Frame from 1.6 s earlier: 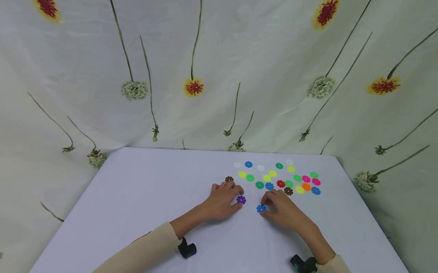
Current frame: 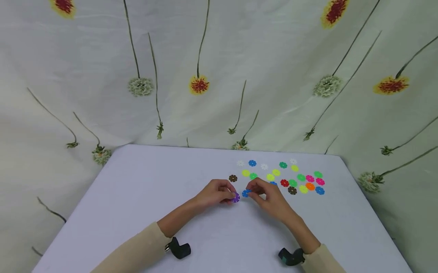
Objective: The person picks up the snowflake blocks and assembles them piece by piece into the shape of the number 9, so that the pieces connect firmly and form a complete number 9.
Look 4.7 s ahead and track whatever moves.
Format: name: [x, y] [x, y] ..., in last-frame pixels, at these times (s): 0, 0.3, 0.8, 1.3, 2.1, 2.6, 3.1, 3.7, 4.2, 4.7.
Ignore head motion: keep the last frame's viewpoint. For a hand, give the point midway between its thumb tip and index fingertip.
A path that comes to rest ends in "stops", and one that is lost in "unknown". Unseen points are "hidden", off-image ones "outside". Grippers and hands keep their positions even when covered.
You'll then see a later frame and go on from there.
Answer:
purple snowflake block: [236, 198] [235, 200] [234, 199] [233, 200] [235, 203] [230, 200] [224, 199] [221, 196] stops
light blue snowflake block: [246, 193] [241, 194] [238, 195] [236, 197] [239, 200] [236, 196] [230, 196] [226, 198] [224, 191] [226, 189]
left hand: [227, 194] [225, 195] [226, 195] [225, 195] [226, 199] [222, 196] [216, 194] [213, 198] [210, 192] [211, 190]
right hand: [238, 192] [234, 193] [233, 196] [232, 196] [233, 199] [231, 194] [228, 180] [225, 179] [226, 180] [228, 185]

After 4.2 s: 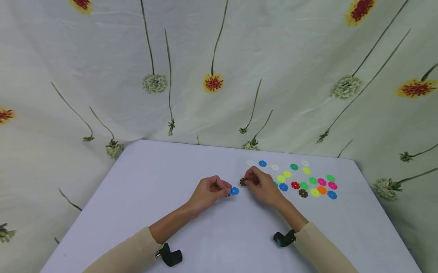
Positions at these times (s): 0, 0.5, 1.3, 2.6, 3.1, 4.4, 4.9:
purple snowflake block: [229, 193] [230, 195] [232, 198] [230, 208] [228, 208] stops
light blue snowflake block: [234, 191] [236, 189] [236, 191] [233, 200] [231, 201] stops
brown snowflake block: [243, 182] [245, 186] [243, 189] [238, 194] [236, 195] stops
right hand: [236, 180] [238, 185] [236, 188] [239, 189] [245, 171] [241, 163] [239, 163]

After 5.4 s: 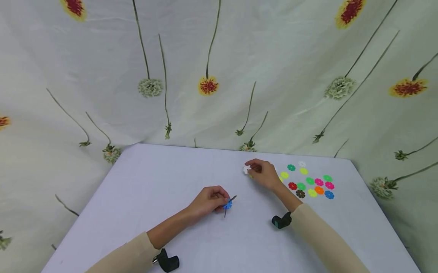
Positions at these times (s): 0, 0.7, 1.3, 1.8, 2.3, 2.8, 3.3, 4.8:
purple snowflake block: [225, 212] [226, 211] [228, 211] [227, 211] [229, 211] [234, 215] [235, 219] [231, 222]
light blue snowflake block: [228, 205] [229, 203] [231, 204] [230, 203] [233, 204] [232, 206] [232, 211] [227, 214]
white snowflake block: [246, 169] [247, 184] [242, 191] [239, 193] [241, 195] [239, 193] [237, 196] [232, 199]
left hand: [220, 200] [221, 198] [222, 199] [222, 199] [224, 199] [225, 195] [227, 194] [222, 197]
right hand: [238, 168] [238, 181] [233, 187] [231, 190] [232, 191] [234, 190] [231, 191] [246, 174]

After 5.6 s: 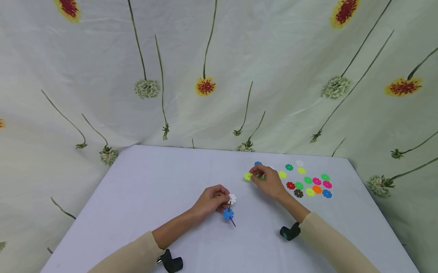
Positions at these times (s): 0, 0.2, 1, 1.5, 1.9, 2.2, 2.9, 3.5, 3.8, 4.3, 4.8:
purple snowflake block: [233, 222] [234, 223] [235, 224] [234, 225] [232, 225] [231, 226] [239, 228] stops
light blue snowflake block: [228, 215] [229, 216] [230, 216] [230, 216] [228, 217] [228, 218] [234, 219] stops
yellow snowflake block: [248, 177] [247, 180] [242, 194] [241, 196] [239, 198] [239, 200] [242, 199] [239, 199] stops
right hand: [242, 175] [241, 179] [235, 192] [234, 194] [233, 196] [233, 198] [234, 198] [240, 187] [250, 179] [251, 178] [247, 177]

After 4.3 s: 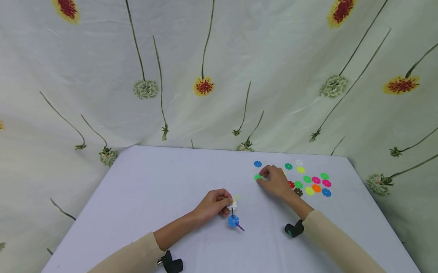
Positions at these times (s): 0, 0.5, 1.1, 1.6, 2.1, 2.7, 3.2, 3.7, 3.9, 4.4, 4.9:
purple snowflake block: [240, 227] [241, 227] [239, 226] [239, 228] [240, 229] [241, 228] [242, 231] [252, 236] [253, 237] [247, 234] [246, 236]
light blue snowflake block: [233, 221] [234, 221] [232, 220] [233, 222] [233, 222] [234, 222] [235, 224] [244, 232] [244, 234] [238, 232] [237, 233]
brown snowflake block: [233, 213] [233, 213] [232, 212] [233, 214] [233, 213] [234, 213] [235, 215] [240, 225] [239, 226] [234, 223] [233, 225]
white snowflake block: [233, 206] [233, 205] [233, 205] [233, 207] [234, 207] [234, 207] [236, 209] [235, 217] [235, 218] [230, 216] [229, 218]
yellow snowflake block: [236, 199] [237, 199] [236, 198] [238, 200] [238, 200] [238, 200] [238, 203] [237, 209] [237, 211] [232, 209] [231, 210]
light green snowflake block: [258, 177] [255, 177] [245, 189] [243, 193] [243, 193] [242, 194] [242, 197] [239, 201] [239, 203] [235, 201] [234, 202]
right hand: [250, 177] [246, 177] [237, 185] [235, 189] [236, 189] [236, 189] [236, 193] [234, 196] [235, 198] [248, 190] [261, 185]

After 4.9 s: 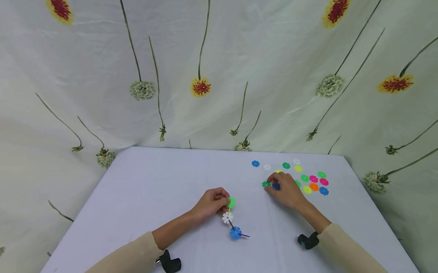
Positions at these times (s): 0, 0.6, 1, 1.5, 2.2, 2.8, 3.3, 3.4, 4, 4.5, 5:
purple snowflake block: [244, 236] [244, 237] [245, 237] [244, 239] [244, 241] [248, 244] stops
light blue snowflake block: [235, 233] [235, 234] [235, 234] [235, 235] [234, 237] [239, 241] stops
brown snowflake block: [231, 224] [231, 226] [231, 226] [231, 227] [231, 228] [234, 233] stops
light green snowflake block: [232, 202] [232, 203] [232, 204] [234, 204] [234, 207] stops
dark green snowflake block: [266, 184] [263, 184] [254, 189] [244, 199] [239, 202] stops
blue snowflake block: [276, 186] [276, 186] [276, 186] [276, 186] [276, 186] [276, 186] [273, 186] [273, 186] [270, 186] [270, 186] [265, 187]
right hand: [259, 185] [255, 184] [247, 187] [237, 196] [233, 201] [232, 204] [242, 194] [247, 192] [261, 185] [260, 185] [254, 186]

